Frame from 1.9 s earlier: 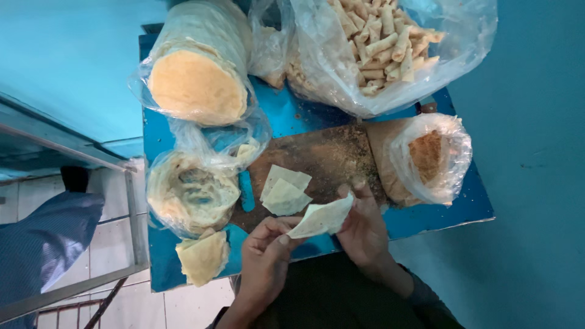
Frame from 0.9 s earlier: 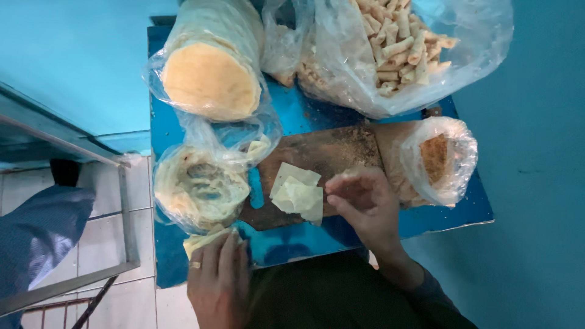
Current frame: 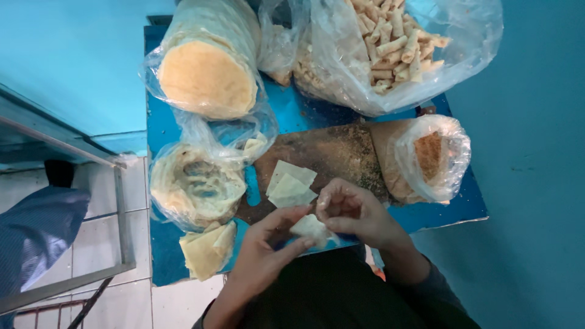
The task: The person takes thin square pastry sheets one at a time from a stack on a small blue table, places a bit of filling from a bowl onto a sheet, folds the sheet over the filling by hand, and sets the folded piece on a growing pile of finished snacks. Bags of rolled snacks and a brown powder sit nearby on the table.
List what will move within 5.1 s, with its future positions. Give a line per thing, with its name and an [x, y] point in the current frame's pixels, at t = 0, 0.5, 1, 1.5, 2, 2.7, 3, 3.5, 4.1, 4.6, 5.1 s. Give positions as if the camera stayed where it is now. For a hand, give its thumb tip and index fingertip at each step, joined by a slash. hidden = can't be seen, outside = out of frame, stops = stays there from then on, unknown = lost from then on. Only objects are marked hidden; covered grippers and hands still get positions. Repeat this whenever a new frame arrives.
thin pastry sheet: [312, 228] [298, 223] [297, 198] [298, 208] [307, 204] [315, 202] [314, 206] [306, 205] [307, 206] [303, 213] [306, 206]
left hand: [310, 242]/[309, 209] [287, 229]/[291, 217] [280, 209]/[273, 193] [284, 238]/[288, 218] [316, 234]/[298, 210] [319, 227]/[300, 201] [318, 232]/[299, 203] [318, 240]/[297, 214] [319, 248]/[292, 209] [315, 245]/[293, 210] [318, 247]/[293, 205]
right hand: [328, 226]/[325, 206] [321, 227]/[313, 207] [314, 200]/[316, 179] [314, 218]/[304, 208] [309, 193]/[285, 165] [253, 186]/[253, 186] [274, 192]/[267, 196] [320, 200]/[296, 189] [308, 190]/[291, 174] [249, 188]/[228, 179] [316, 193]/[286, 172]

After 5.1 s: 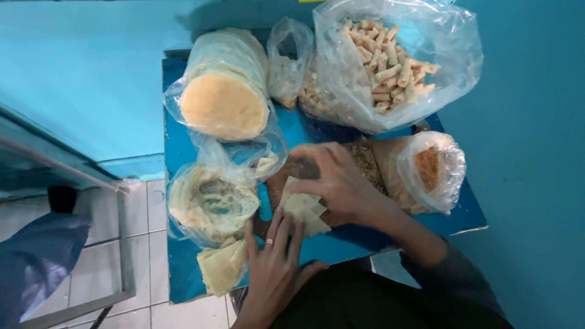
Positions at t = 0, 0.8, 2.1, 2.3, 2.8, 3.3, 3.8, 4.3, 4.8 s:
thin pastry sheet: [312, 224] [288, 230] [301, 234] [303, 235] [302, 234] [301, 236] [302, 236] [301, 231] [301, 229]
left hand: [326, 265]/[299, 223] [274, 236]/[273, 231] [285, 245]/[279, 240] [280, 247]/[273, 233] [278, 253]/[280, 240] [280, 249]/[276, 240] [282, 255]/[286, 230] [291, 246]/[290, 233] [284, 264]/[290, 237]
right hand: [322, 210]/[293, 190] [409, 175]/[407, 154] [319, 240]/[310, 224] [326, 250]/[325, 230] [326, 243]/[324, 233] [323, 243]/[321, 232] [318, 242]/[318, 230] [312, 244]/[320, 227] [314, 254]/[310, 236]

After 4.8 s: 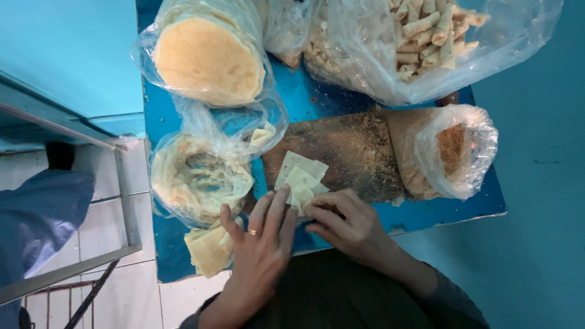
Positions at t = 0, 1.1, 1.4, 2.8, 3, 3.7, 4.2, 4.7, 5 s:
left hand: [282, 236]/[289, 209] [288, 218]/[291, 201] [286, 211]/[291, 199] [287, 212]/[285, 202] [286, 216]/[285, 204] [287, 199]/[285, 193] [291, 199]/[282, 192] [287, 210]/[287, 198] [293, 199]/[289, 191]
right hand: [313, 228]/[311, 210] [307, 211]/[306, 198] [304, 212]/[306, 200] [307, 204]/[305, 193] [305, 205]/[304, 193] [306, 205]/[305, 192] [303, 197]/[305, 186] stops

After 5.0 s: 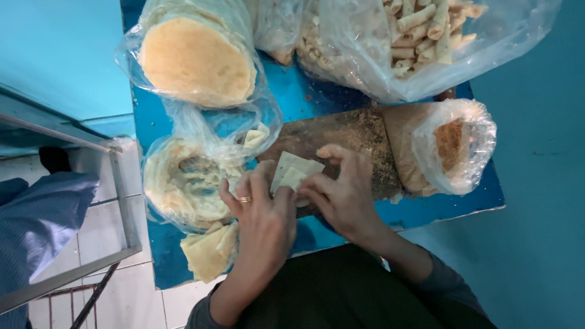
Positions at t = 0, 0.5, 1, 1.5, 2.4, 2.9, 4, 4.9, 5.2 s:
thin pastry sheet: [297, 193] [297, 183] [312, 179] [439, 36] hidden hidden hidden hidden hidden
left hand: [290, 198]/[286, 190] [261, 208]/[251, 193] [275, 200]/[271, 183] [275, 188]/[268, 175] [260, 184]/[251, 180] [274, 200]/[265, 195] [293, 202]/[288, 194] [282, 206]/[283, 191] [282, 192]/[280, 183]
right hand: [303, 194]/[305, 185] [307, 179]/[310, 162] [317, 183]/[310, 177] [439, 50]/[461, 31] [409, 154]/[412, 141] [451, 146]/[470, 139] [319, 190]/[322, 175] [309, 195]/[303, 185] [305, 206]/[305, 186]

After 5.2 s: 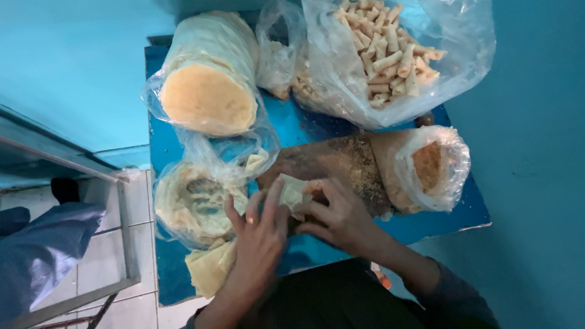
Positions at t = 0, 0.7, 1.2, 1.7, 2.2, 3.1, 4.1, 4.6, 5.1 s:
thin pastry sheet: [295, 199] [293, 200] [293, 197] [292, 197] [292, 198] [289, 198] [292, 202] [291, 200] [286, 183]
left hand: [281, 216]/[279, 207] [284, 213]/[282, 204] [279, 200]/[280, 186] [279, 215]/[281, 194] [282, 211]/[284, 203] [286, 206]/[274, 203] [281, 204]/[281, 197] [279, 199]/[278, 182] [262, 204]/[259, 194]
right hand: [303, 229]/[303, 209] [296, 207]/[298, 199] [297, 197]/[297, 188] [296, 197]/[300, 190] [295, 198]/[302, 191] [291, 200]/[298, 191] [298, 203]/[297, 191] [297, 195]/[298, 185] [284, 168]/[294, 157]

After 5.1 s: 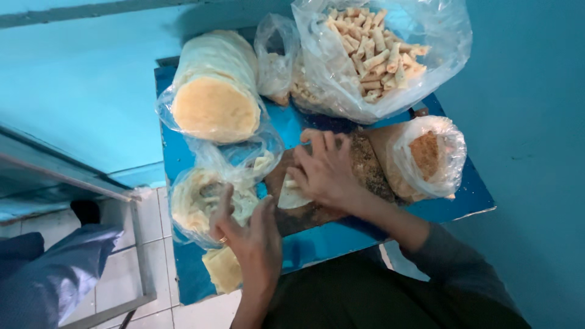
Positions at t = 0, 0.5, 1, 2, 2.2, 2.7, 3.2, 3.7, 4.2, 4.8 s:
thin pastry sheet: [292, 184] [300, 173] [388, 51] hidden hidden hidden hidden hidden hidden hidden
left hand: [271, 207]/[267, 197] [281, 204]/[272, 195] [278, 199]/[266, 187] [280, 206]/[273, 203] [283, 206]/[278, 203] [279, 210]/[279, 197] [285, 211]/[286, 190] [286, 201]/[282, 181] [282, 204]/[276, 200] [287, 203]/[286, 184]
right hand: [290, 172]/[298, 160] [304, 177]/[305, 168] [388, 54]/[392, 33] [422, 146]/[436, 141] [321, 190]/[326, 184] [316, 193]/[315, 166] [307, 191]/[306, 172] [305, 187]/[305, 166] stops

